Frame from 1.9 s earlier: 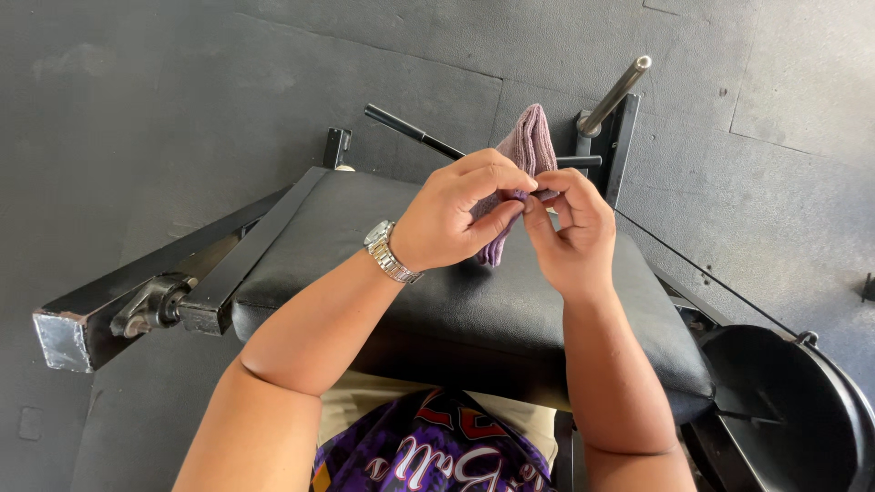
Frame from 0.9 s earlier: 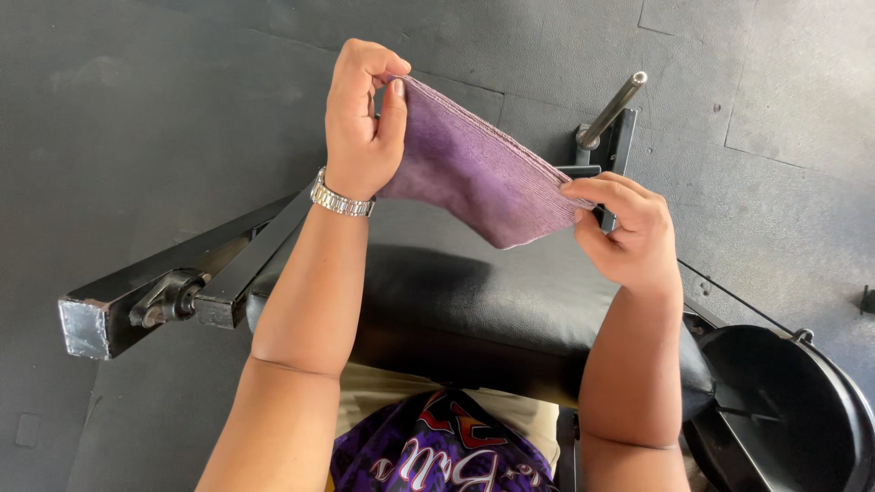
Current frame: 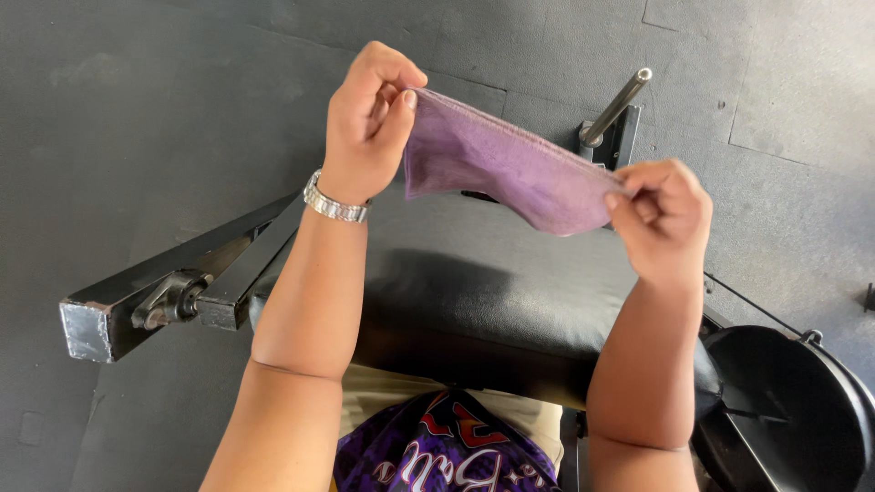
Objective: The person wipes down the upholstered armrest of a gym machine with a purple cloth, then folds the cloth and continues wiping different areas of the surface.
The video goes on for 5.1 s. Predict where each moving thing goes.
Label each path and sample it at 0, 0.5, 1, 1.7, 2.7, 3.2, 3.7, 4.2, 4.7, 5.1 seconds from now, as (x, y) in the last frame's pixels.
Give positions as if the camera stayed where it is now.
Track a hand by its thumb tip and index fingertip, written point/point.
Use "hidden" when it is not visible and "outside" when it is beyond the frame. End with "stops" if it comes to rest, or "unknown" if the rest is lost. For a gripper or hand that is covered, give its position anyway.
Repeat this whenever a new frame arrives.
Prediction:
purple cloth: (503, 165) (535, 171) (542, 147) (543, 164) (529, 212) (515, 197) (529, 162) (528, 159) (515, 175) (509, 155)
left hand: (412, 96)/(424, 97) (500, 149)/(508, 139) (530, 178)/(535, 172) (515, 189)/(522, 189) (496, 160)/(489, 158) (453, 103)/(486, 100) (498, 163)/(501, 157) (501, 165)/(510, 147) (485, 137)/(491, 158) (472, 123)/(491, 108)
right hand: (616, 196)/(630, 203) (575, 190)/(584, 186) (536, 195)/(537, 179) (586, 184)/(587, 156) (583, 196)/(600, 162) (541, 198)/(549, 160) (560, 188)/(575, 129) (556, 183)/(574, 133) (611, 187)/(585, 126) (532, 194)/(582, 120)

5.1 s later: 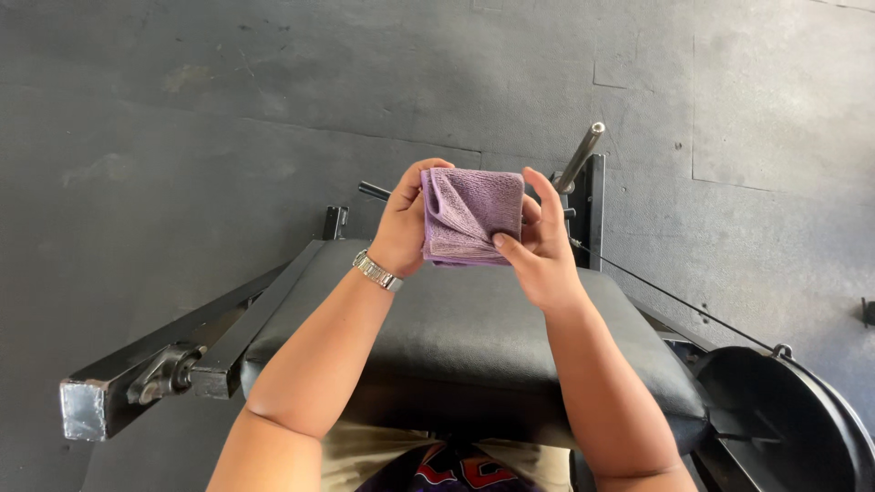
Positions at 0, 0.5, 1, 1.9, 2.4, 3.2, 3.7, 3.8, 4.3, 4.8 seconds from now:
purple cloth: (472, 216) (479, 204) (486, 188) (497, 212) (493, 207) (387, 335) (328, 339) (324, 343) (280, 334) (270, 327)
left hand: (437, 192)/(451, 178) (426, 179)/(473, 203) (465, 229)/(454, 162) (477, 211)/(471, 182) (322, 273)/(287, 220) (127, 334)/(122, 317) (131, 327)/(126, 317) (130, 328)/(127, 318) (131, 331)/(127, 324) (125, 332)/(120, 323)
right hand: (497, 248)/(530, 181) (507, 235)/(527, 207) (522, 226)/(528, 194) (496, 235)/(505, 208) (505, 215)/(511, 181) (394, 367)/(381, 345) (319, 387)/(313, 324) (324, 390)/(318, 326) (281, 393)/(261, 340) (260, 368)/(269, 324)

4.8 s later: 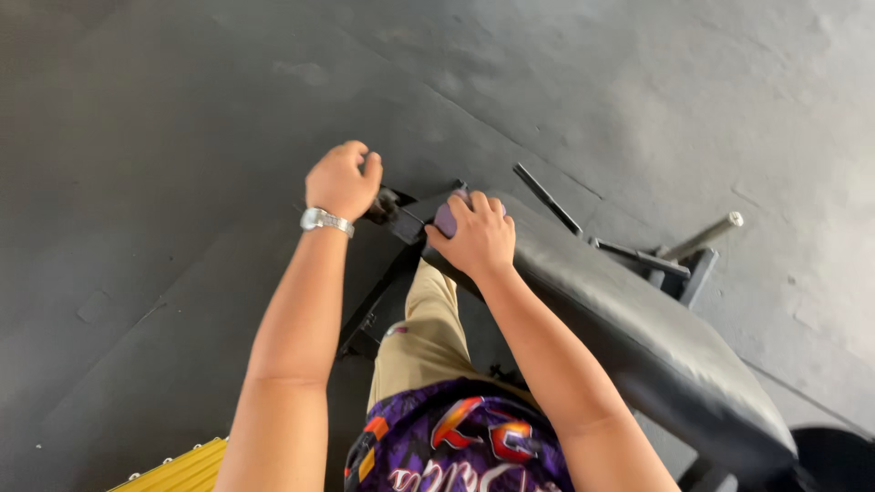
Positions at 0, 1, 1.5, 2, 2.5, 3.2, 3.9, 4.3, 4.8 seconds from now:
purple cloth: (458, 215) (725, 386) (595, 305) (462, 223) (512, 273) (711, 381) (511, 276) (459, 247) (621, 359)
left hand: (378, 161)/(367, 157) (351, 160)/(346, 154) (354, 163)/(349, 158) (361, 164)/(353, 162) (360, 159)/(340, 188) (360, 146)/(343, 181) (365, 164)/(350, 191) stops
right hand: (436, 240)/(456, 213) (688, 396)/(718, 379) (553, 321)/(582, 297) (426, 244)/(444, 215) (484, 293)/(504, 263) (699, 380)/(729, 375) (467, 305)/(490, 264) (433, 289)/(441, 245) (579, 371)/(633, 348)

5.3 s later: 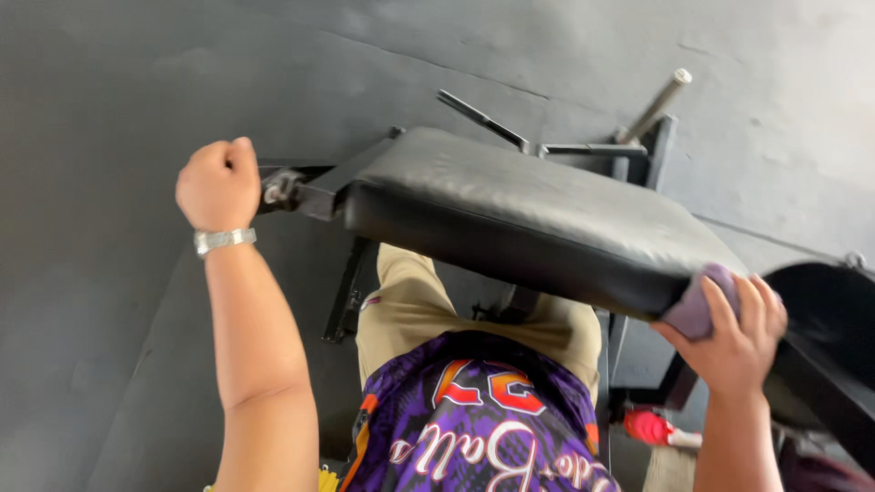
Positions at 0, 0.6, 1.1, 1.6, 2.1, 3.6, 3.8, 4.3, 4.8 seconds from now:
purple cloth: (708, 303) (608, 271) (470, 229) (349, 193) (495, 234) (377, 172) (448, 192) (711, 254) (655, 244)
left hand: (234, 155)/(227, 191) (229, 152)/(221, 192) (237, 153)/(233, 184) (226, 144)/(226, 179) (225, 148)/(221, 181) (227, 153)/(227, 171) (233, 151)/(228, 168) (220, 155)/(222, 189) (225, 159)/(226, 176)
right hand: (655, 329)/(708, 291) (552, 311)/(590, 259) (435, 283)/(433, 226) (336, 253)/(313, 194) (467, 268)/(483, 227) (351, 205)/(376, 170) (426, 226)/(451, 194) (678, 260)/(704, 253) (619, 257)/(647, 231)

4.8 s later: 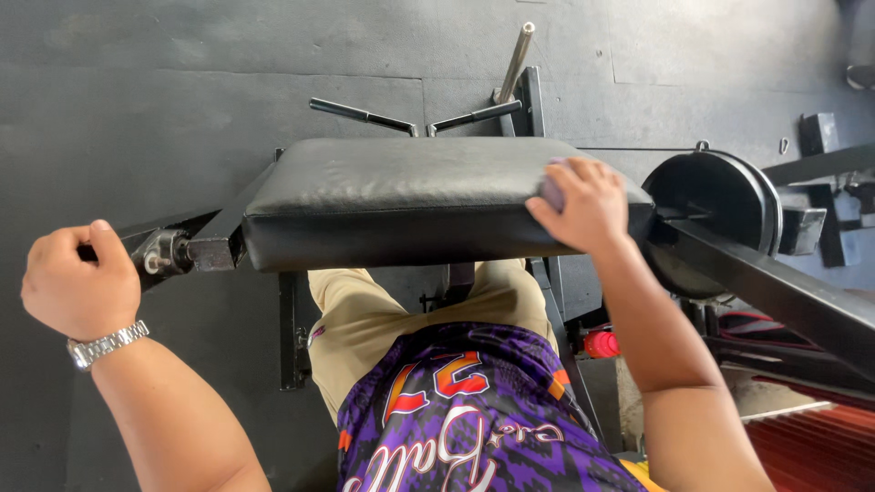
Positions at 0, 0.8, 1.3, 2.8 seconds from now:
purple cloth: (558, 187) (390, 206) (623, 192) (552, 208)
left hand: (92, 227)/(99, 246) (216, 232)/(162, 203) (374, 191)/(355, 179) (373, 193)/(358, 185)
right hand: (532, 208)/(548, 178) (371, 258)/(380, 214) (587, 207)/(620, 185) (537, 238)/(546, 192)

